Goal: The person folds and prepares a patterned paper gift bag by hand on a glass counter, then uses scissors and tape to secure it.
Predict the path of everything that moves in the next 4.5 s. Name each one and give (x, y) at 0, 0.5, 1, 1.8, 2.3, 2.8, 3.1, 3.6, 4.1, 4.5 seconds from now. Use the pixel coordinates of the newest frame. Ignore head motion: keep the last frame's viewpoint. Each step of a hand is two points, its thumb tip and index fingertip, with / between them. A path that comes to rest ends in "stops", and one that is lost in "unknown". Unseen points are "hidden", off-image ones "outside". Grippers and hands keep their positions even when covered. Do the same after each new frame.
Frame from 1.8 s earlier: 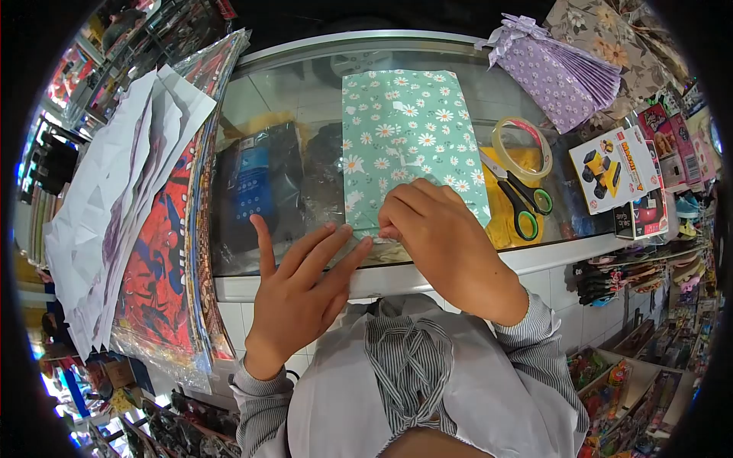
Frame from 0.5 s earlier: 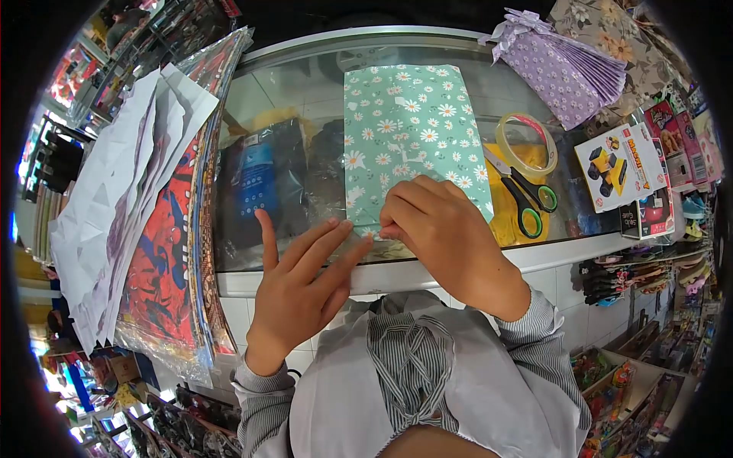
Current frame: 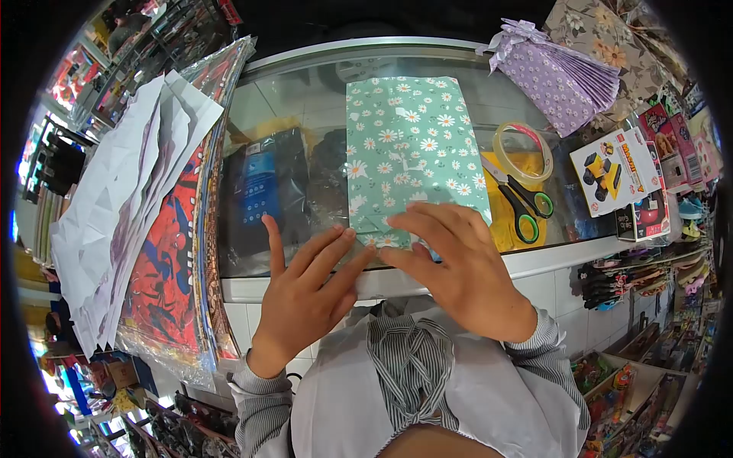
roll of clear tape: (523, 152) (523, 152) (523, 152) (523, 152) (523, 152) (523, 152) (523, 152) (531, 186) (503, 266) (490, 282)
left hand: (348, 284)/(370, 248) (348, 285)/(370, 249) (405, 305)/(392, 241) (426, 309)/(414, 236) (403, 303)/(414, 235) (414, 308)/(419, 233) (435, 311)/(414, 225) (488, 281)/(495, 217) (485, 280)/(485, 265) (473, 298)/(462, 278)
right hand: (418, 268)/(395, 249) (437, 264)/(412, 236) (432, 294)/(433, 242) (433, 295)/(432, 238) (446, 293)/(443, 236) (496, 280)/(503, 226) (566, 207)/(566, 178) (574, 220)/(567, 205) (568, 277)/(563, 248) (520, 320)/(533, 294)

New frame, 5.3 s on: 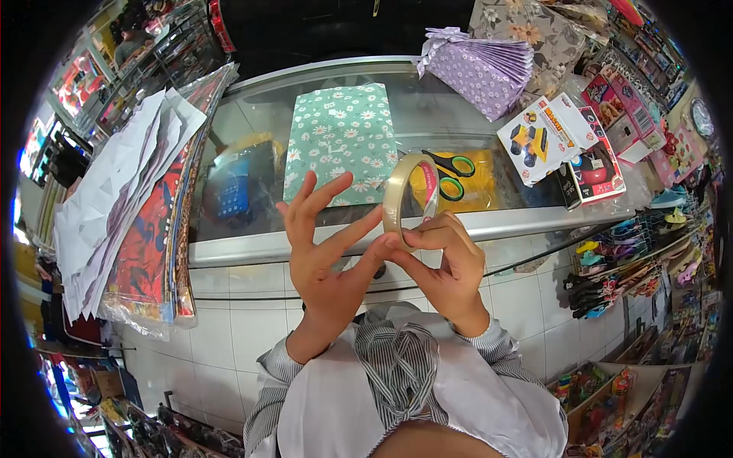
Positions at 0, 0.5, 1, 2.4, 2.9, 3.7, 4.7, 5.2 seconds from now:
roll of clear tape: (411, 199) (417, 201) (415, 209) (432, 209) (400, 208) (396, 224) (390, 211) (396, 211)
left hand: (394, 243)/(383, 216) (386, 247)/(385, 234) (367, 237)/(362, 237) (396, 259)/(387, 247) (384, 241)/(376, 221) (393, 245)/(388, 214) (388, 234)/(402, 194) (395, 228)/(413, 188)
right hand: (386, 255)/(406, 239) (390, 254)/(408, 243) (388, 266)/(399, 247) (402, 258)/(407, 253) (405, 267)/(418, 237) (408, 274)/(414, 238) (427, 224)/(427, 218) (426, 228)/(424, 219)

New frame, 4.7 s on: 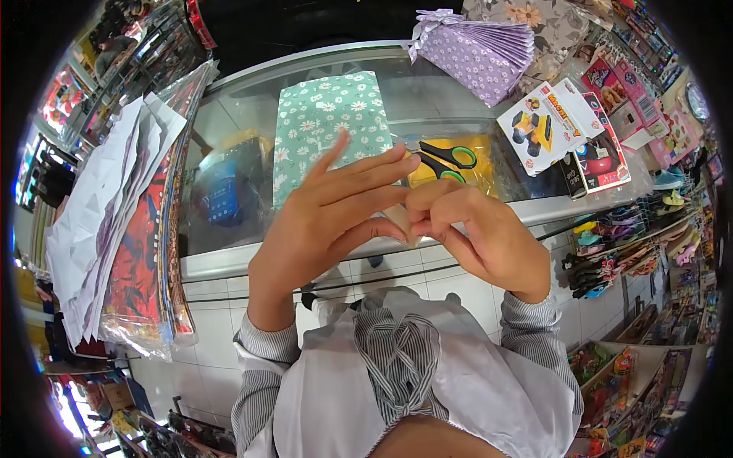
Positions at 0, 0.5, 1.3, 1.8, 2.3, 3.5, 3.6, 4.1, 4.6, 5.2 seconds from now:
roll of clear tape: (391, 214) (397, 213) (395, 216) (396, 219) (403, 214) (407, 211) stops
left hand: (391, 241)/(404, 198) (397, 234)/(416, 192) (399, 246)/(414, 191) (401, 241)/(417, 192) (403, 243)/(419, 185) (410, 234)/(427, 175) (411, 234)/(428, 175) (417, 232)/(430, 177) (411, 235)/(427, 173) (419, 234)/(438, 174)
right hand: (432, 229)/(434, 226) (432, 233)/(431, 228) (435, 237)/(436, 230) (440, 238)/(439, 235) (434, 225)/(460, 203) (438, 219)/(462, 207) (438, 218)/(461, 206) (432, 218)/(457, 214) (438, 217)/(463, 207) (438, 215)/(467, 208)

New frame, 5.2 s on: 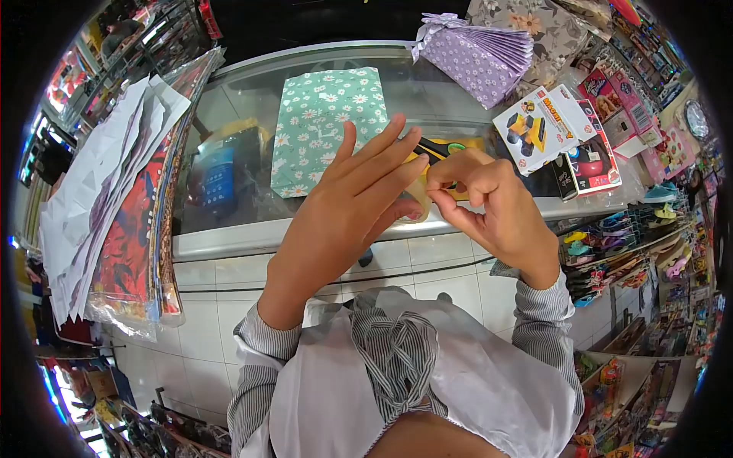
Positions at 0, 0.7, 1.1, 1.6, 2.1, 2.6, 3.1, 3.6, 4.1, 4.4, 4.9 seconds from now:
roll of clear tape: (409, 192) (395, 189) (383, 193) (383, 193) (377, 189) (376, 193) (382, 194) (387, 196) (386, 206) (384, 210) (385, 215)
left hand: (414, 217)/(434, 159) (404, 205)/(427, 159) (405, 207)/(415, 170) (400, 207)/(409, 168) (394, 195)/(353, 122) (394, 202)/(341, 142) (403, 206)/(350, 147) (406, 208)/(353, 160) (399, 216)/(344, 161) (378, 207)/(335, 166) (381, 213)/(341, 183)
right hand: (433, 199)/(461, 192) (420, 194)/(470, 196) (412, 218)/(430, 206) (415, 209)/(433, 194) (409, 217)/(424, 176) (401, 224)/(422, 182) (405, 212)/(412, 195) (411, 214)/(422, 199) (472, 198)/(466, 200) (475, 199)/(469, 207) (452, 224)/(451, 218)

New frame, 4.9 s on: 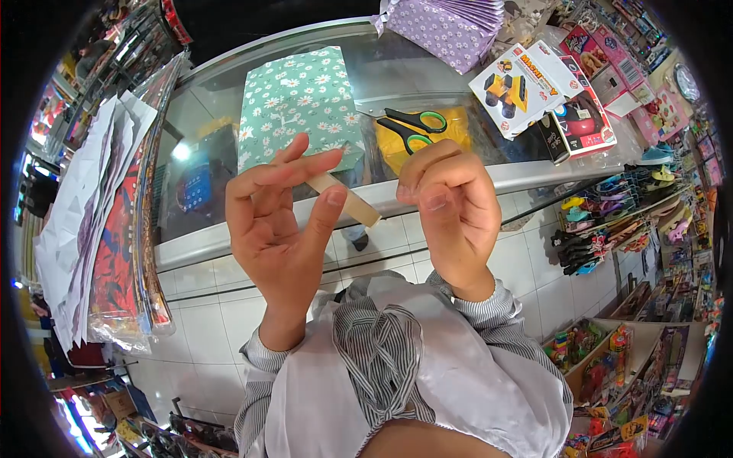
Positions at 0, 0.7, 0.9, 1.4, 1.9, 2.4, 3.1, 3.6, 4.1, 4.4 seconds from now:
roll of clear tape: (341, 197) (344, 201) (344, 202) (344, 194) (344, 197) (349, 199) (352, 175) (349, 176) (340, 163) (345, 164)
right hand: (416, 198)/(414, 191) (434, 215)/(455, 215) (431, 226)/(453, 225) (422, 203)/(484, 194) (421, 204)/(487, 202) (521, 176)/(502, 211) (368, 226)/(393, 188) (368, 230)/(386, 197) (359, 228)/(372, 182) (376, 210)/(373, 153)

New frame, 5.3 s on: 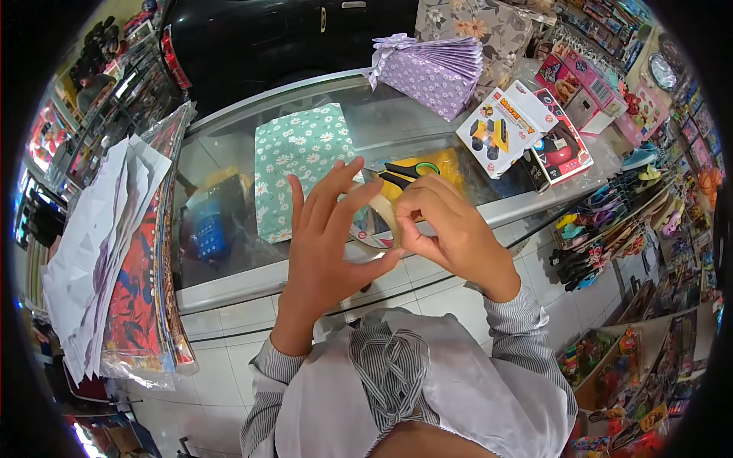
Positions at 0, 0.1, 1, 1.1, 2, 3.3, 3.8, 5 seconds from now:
roll of clear tape: (374, 218) (370, 219) (392, 241) (391, 241) (372, 138) (383, 150) stops
black and green scissors: (401, 175) (401, 175) (401, 175) (401, 175) (401, 175) (449, 253) (371, 210) (374, 208)
left hand: (393, 247)/(374, 177) (392, 243)/(377, 174) (386, 202)/(379, 182) (382, 201)/(376, 184) (209, 188)/(219, 176) (266, 179)/(263, 183) (267, 184)/(257, 189) (263, 181)/(261, 184)
right hand: (399, 229)/(408, 216) (393, 226)/(402, 212) (393, 204)/(401, 188) (396, 205)/(397, 185) (389, 132)/(409, 138) (468, 300)/(438, 271) (394, 210)/(361, 256) (409, 201)/(365, 254)

